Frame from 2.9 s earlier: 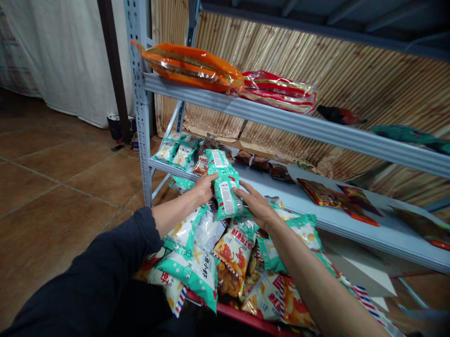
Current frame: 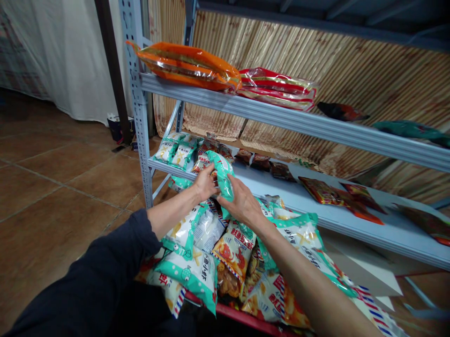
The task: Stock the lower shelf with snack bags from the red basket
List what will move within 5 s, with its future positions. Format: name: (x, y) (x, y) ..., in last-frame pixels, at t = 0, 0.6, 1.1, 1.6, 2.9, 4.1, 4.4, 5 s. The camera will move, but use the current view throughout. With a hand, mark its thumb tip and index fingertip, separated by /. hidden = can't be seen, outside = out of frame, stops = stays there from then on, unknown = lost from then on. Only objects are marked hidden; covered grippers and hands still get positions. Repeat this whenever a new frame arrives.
teal and white twin snack pack: (222, 174) (234, 177) (238, 174) (237, 177) (216, 175) (226, 167) (235, 162) (226, 169)
left hand: (214, 164)/(220, 170) (219, 171)/(221, 172) (214, 174)/(214, 173) (220, 163)/(224, 169) (210, 164)/(216, 163) (213, 158)/(220, 157) (213, 157)/(220, 159) (219, 161)/(219, 162)
right hand: (221, 197)/(227, 175) (244, 183)/(244, 168) (250, 177)/(242, 169) (238, 185)/(235, 168) (224, 182)/(227, 173) (229, 170)/(229, 155) (241, 162)/(237, 153) (232, 168)/(224, 170)

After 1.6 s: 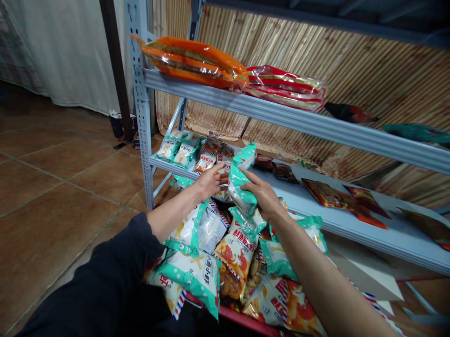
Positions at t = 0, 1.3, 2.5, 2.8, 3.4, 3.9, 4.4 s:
teal and white twin snack pack: (241, 178) (219, 175) (229, 167) (239, 162) (230, 169) (232, 167) (217, 153)
left hand: (224, 163)/(228, 169) (213, 164)/(220, 163) (217, 157)/(224, 157) (216, 157)/(223, 158) (223, 161)/(222, 162) (225, 154)/(224, 156) (211, 145)/(214, 149)
right hand: (242, 185)/(239, 168) (228, 182)/(231, 173) (233, 170)/(233, 154) (246, 162)/(241, 153) (236, 168)/(228, 170) (234, 159)/(230, 158) (222, 145)/(218, 144)

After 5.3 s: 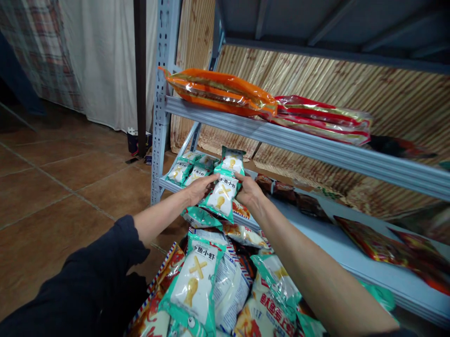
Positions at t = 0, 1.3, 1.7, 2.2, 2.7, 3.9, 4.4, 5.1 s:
teal and white twin snack pack: (226, 183) (213, 167) (198, 158) (187, 157) (183, 162) stops
left hand: (220, 175)/(223, 180) (203, 177)/(202, 171) (187, 163)/(186, 157) (179, 159)/(178, 156) (176, 163)/(175, 160) (178, 163)/(174, 161) (180, 165)/(178, 159) (179, 165)/(173, 157)
right hand: (232, 174)/(229, 170) (219, 161)/(218, 160) (205, 153)/(207, 151) (198, 153)/(201, 145) (194, 157)/(196, 149) (181, 160)/(183, 155) (181, 157)/(183, 159) (195, 155)/(196, 160)

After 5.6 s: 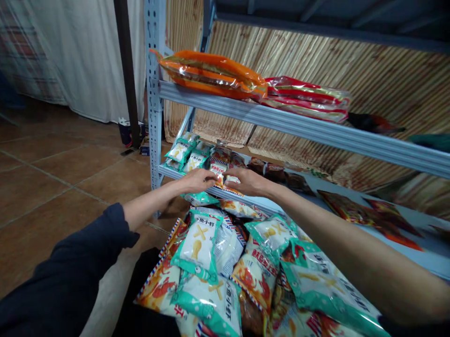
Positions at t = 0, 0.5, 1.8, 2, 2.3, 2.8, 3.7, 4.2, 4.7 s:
orange and white snack bag with striped edges: (239, 209) (239, 209) (239, 209) (240, 205) (236, 206) (234, 207) (242, 184) stops
teal and white snack bag: (200, 198) (200, 198) (200, 198) (200, 198) (200, 198) (200, 198) (200, 198) (211, 197) (221, 201)
left hand: (213, 182)/(220, 183) (216, 200)/(221, 197) (228, 203)/(229, 204) (230, 199)/(231, 199) (227, 201)/(223, 200) (214, 194)/(208, 194) (207, 192)/(204, 194) (205, 199)/(208, 191) (216, 205)/(219, 195)
right hand: (226, 182)/(221, 175) (280, 229)/(270, 216) (261, 210)/(253, 204) (261, 209)/(253, 204) (253, 215)/(248, 208) (244, 210)/(247, 210) (253, 191)/(243, 176) stops

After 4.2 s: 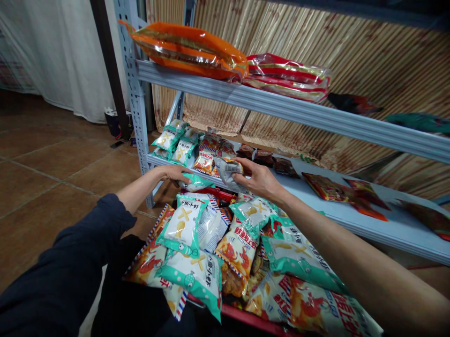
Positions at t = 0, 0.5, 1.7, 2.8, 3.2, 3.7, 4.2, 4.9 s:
orange and white snack bag with striped edges: (228, 169) (228, 166) (226, 172) (228, 175) stops
teal and white snack bag: (198, 182) (207, 185) hidden (205, 186) stops
left hand: (191, 183)/(196, 177) (202, 189)/(206, 179) (218, 175)/(218, 164) (222, 158)/(223, 160) (217, 159)/(217, 160) stops
right hand: (237, 175)/(230, 161) (237, 173)/(230, 158) (245, 170)/(254, 158) (236, 183)/(231, 178) (231, 196)/(230, 185) (230, 200)/(227, 189) (230, 201)/(230, 193) (233, 198)/(234, 193)

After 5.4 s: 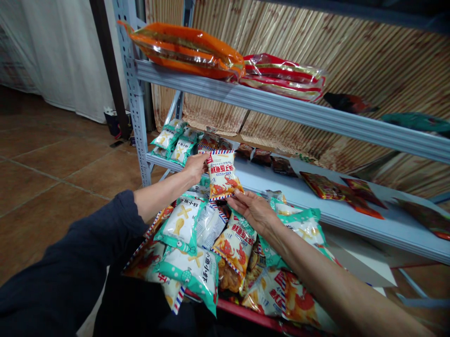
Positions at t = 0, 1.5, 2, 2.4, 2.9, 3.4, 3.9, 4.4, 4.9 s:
orange and white snack bag with striped edges: (224, 175) (225, 175) (223, 176) (224, 175) (224, 176) (230, 169) (223, 172) (222, 166) (224, 172)
left hand: (212, 155)/(212, 157) (211, 154)/(211, 155) (209, 157)/(210, 156) (209, 157)/(210, 156) (209, 155)/(211, 156) (211, 152)/(211, 157) (219, 157)/(220, 161) (211, 155)/(211, 156) (214, 157)/(214, 159)
right hand: (234, 192)/(241, 197) (226, 194)/(230, 191) (224, 193)/(232, 192) (225, 192)/(232, 191) (228, 191)/(234, 192) (234, 184)/(240, 184) (236, 191)/(229, 188) (231, 185)/(234, 185) (223, 192)/(231, 196)

